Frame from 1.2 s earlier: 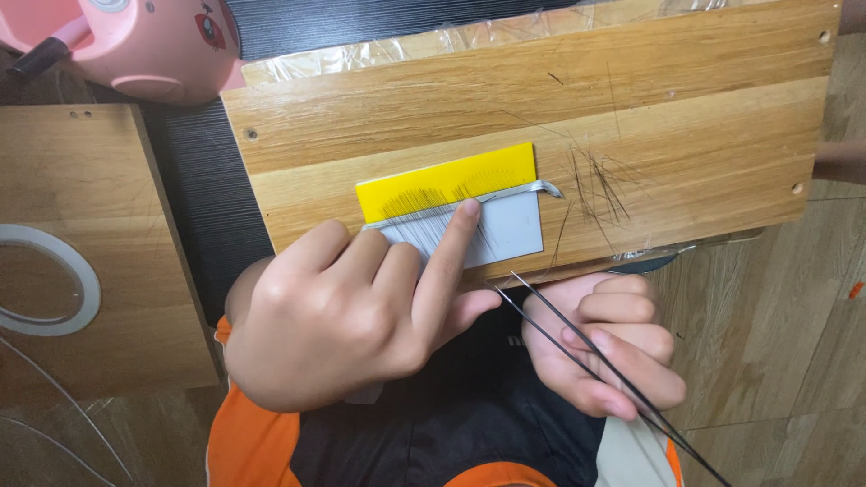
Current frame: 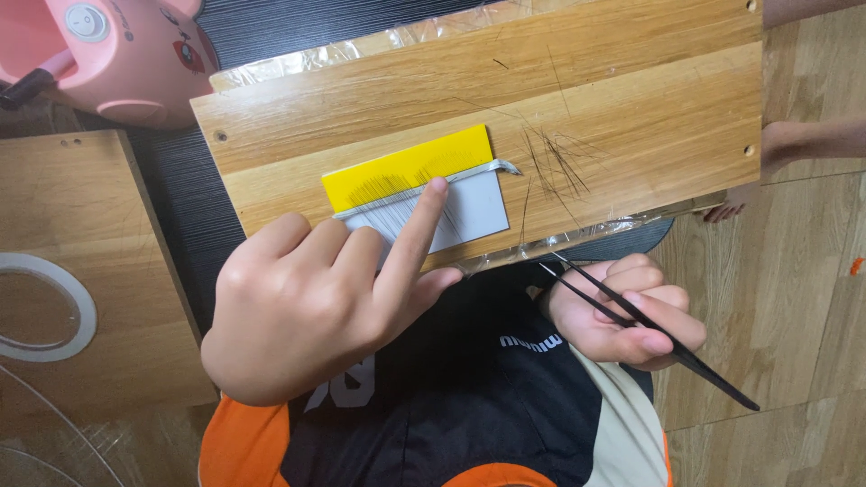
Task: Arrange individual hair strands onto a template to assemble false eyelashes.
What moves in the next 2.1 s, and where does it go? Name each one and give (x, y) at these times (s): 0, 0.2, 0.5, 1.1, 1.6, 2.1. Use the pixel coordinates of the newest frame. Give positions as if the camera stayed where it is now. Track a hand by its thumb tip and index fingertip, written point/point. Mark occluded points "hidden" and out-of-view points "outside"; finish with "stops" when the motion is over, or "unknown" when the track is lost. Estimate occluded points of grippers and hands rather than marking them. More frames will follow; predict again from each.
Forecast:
black tweezers: (654, 330) (671, 329) (674, 327) (666, 336) (664, 327) (669, 322)
left hand: (455, 268)/(437, 183) (456, 268)/(435, 182) (453, 269)/(434, 183) (448, 283)/(435, 198) (443, 306)/(433, 219) (446, 301)/(439, 219)
right hand: (671, 342)/(639, 313) (692, 349)/(656, 314) (692, 349)/(661, 312) (682, 357)/(652, 317) (674, 345)/(651, 308) (682, 336)/(655, 304)

